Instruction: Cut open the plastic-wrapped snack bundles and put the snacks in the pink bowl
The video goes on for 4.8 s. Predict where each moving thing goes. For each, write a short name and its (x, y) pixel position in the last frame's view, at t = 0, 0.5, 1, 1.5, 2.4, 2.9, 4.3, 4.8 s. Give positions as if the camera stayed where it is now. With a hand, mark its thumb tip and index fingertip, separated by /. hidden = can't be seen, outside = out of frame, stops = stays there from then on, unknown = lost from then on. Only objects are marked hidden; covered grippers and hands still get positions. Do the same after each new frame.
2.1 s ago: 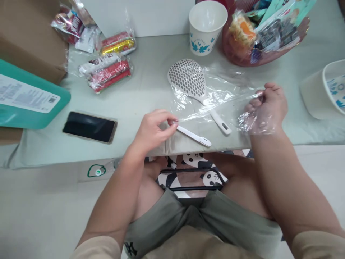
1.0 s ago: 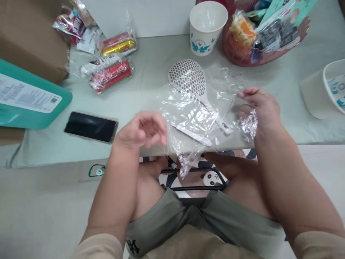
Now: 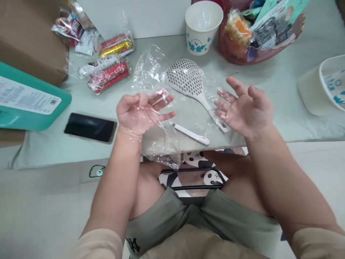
clear plastic wrap sheet: (170, 108) (156, 96) (188, 105) (190, 113) (192, 108) (194, 104) (195, 98) (204, 104)
left hand: (143, 89)/(146, 109) (110, 75)/(143, 91) (150, 97)/(144, 87) (154, 109)/(141, 81) (144, 88)/(143, 94) (147, 74)/(146, 87) (156, 98)/(157, 95) (146, 96)/(143, 98)
right hand: (242, 78)/(229, 81) (199, 116)/(210, 88) (231, 97)/(238, 86) (238, 103)/(243, 89) (242, 98)/(241, 104) (235, 94)/(234, 96) (223, 106)/(227, 100) (245, 102)/(250, 104)

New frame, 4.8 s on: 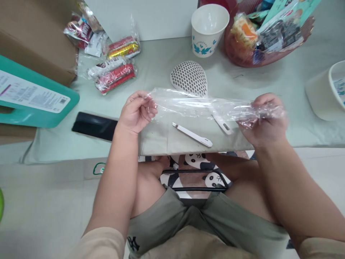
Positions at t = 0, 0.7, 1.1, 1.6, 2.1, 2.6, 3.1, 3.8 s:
clear plastic wrap sheet: (208, 106) (192, 105) (192, 131) (187, 138) (172, 123) (166, 120) (181, 125) (206, 120)
left hand: (150, 97)/(148, 100) (159, 102)/(148, 90) (153, 100)/(150, 87) (168, 105)/(158, 75) (158, 87)/(131, 65) (148, 79)/(121, 66) (139, 86)/(149, 72) (189, 123)/(191, 121)
right hand: (249, 105)/(255, 107) (222, 116)/(228, 109) (246, 101)/(233, 111) (184, 168)/(181, 165) (176, 157)/(175, 162) (180, 174)/(166, 173) (187, 162)/(173, 176) (247, 110)/(192, 116)

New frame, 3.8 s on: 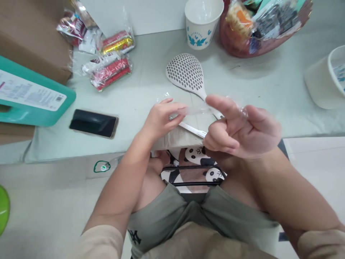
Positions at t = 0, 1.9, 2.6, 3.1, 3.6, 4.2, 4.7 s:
clear plastic wrap sheet: (201, 110) (191, 129) (197, 116) (196, 116) (210, 103) (202, 111) (191, 126)
left hand: (185, 115)/(187, 113) (187, 114)/(189, 90) (193, 125)/(192, 121) (190, 120)/(190, 130) (188, 127)/(192, 117) (196, 141)/(187, 147) (179, 127)/(167, 138)
right hand: (239, 93)/(186, 105) (184, 143)/(185, 146) (192, 124)/(193, 129) (193, 125)/(186, 121) (209, 114)/(195, 94) (213, 112)/(204, 85) (205, 129)/(185, 120)

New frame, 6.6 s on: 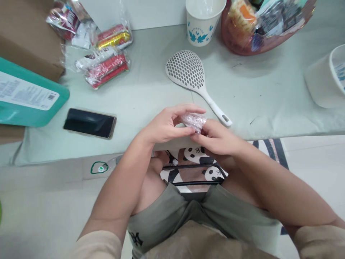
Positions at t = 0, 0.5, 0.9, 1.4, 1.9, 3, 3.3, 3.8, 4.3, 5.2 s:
clear plastic wrap sheet: (194, 122) (192, 112) (193, 114) (193, 108) (196, 117) (194, 113) (190, 112) (179, 96) outside hidden
wrapped bundle of red, white and yellow snacks: (104, 68) (104, 68) (104, 68) (104, 68) (104, 68) (104, 68) (104, 68) (104, 68) (104, 68) (104, 75)
left hand: (201, 134)/(205, 115) (198, 112)/(196, 109) (198, 113)/(193, 108) (200, 113)/(194, 108) (202, 116)/(191, 119) (196, 112)/(193, 113) (190, 114)/(194, 115) (175, 94)/(177, 104) (170, 77)/(174, 85) (87, 79)/(93, 89)
right hand: (192, 136)/(197, 138) (193, 114)/(201, 104) (193, 111)/(198, 112) (199, 105)/(203, 109) (201, 111)/(199, 107) (193, 116)/(189, 113) (191, 115)/(189, 119) (177, 104)/(175, 96) outside (113, 76)/(91, 57)

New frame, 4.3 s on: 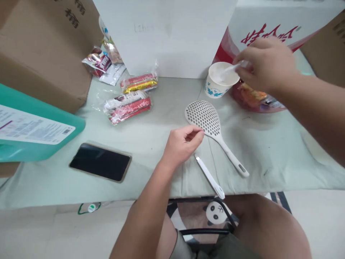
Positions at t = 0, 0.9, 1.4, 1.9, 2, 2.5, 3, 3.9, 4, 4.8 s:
wrapped bundle of red, white and yellow snacks: (128, 107) (128, 111) (139, 117) (203, 123) (212, 130) (215, 134) (231, 147) (222, 148) (225, 155) (225, 158)
left hand: (203, 133)/(204, 138) (125, 127)/(128, 137) (120, 131)/(122, 142) (159, 127)/(162, 140) (191, 132)/(189, 133) (238, 138)/(224, 129) (259, 155)/(237, 133) (241, 143)/(222, 124) (247, 154)/(228, 126) (244, 158)/(237, 131)
right hand: (233, 68)/(229, 66) (141, 117)/(124, 100) (149, 131)/(138, 112) (198, 142)/(205, 124) (208, 146)/(216, 131) (231, 156)/(236, 142) (246, 152)/(251, 145) (253, 157)/(247, 148) (254, 152)/(250, 131) (245, 155)/(232, 151)

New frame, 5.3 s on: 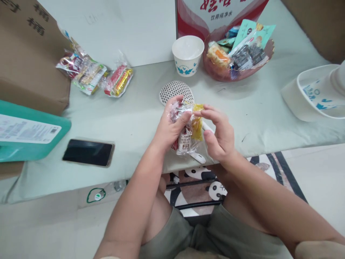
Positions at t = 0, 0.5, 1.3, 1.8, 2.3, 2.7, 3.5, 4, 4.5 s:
wrapped bundle of red, white and yellow snacks: (187, 128) (175, 115) (191, 124) (192, 128) (183, 120) (183, 120) (176, 117) (173, 115) (167, 113)
white slotted spoon: (177, 93) (177, 93) (177, 93) (177, 93) (177, 93) (177, 93) (192, 101) (197, 97) (195, 100)
white utility knife: (197, 156) (197, 156) (197, 156) (197, 156) (197, 156) (197, 156) (197, 156) (197, 156) (186, 150)
left hand: (193, 111)/(184, 98) (162, 95)/(160, 98) (190, 111)/(186, 96) (189, 109)/(189, 108) (174, 105)/(170, 104) (180, 118)/(169, 103) (175, 108)/(162, 101) (169, 103)/(160, 100) (164, 107)/(150, 99)
right hand: (202, 133)/(196, 113) (185, 142)/(185, 132) (191, 130)/(188, 126) (198, 124)/(197, 103) (206, 120)/(204, 109) (206, 128)/(200, 116) (213, 127)/(212, 124) (217, 123)/(216, 120) (191, 154)/(190, 154)

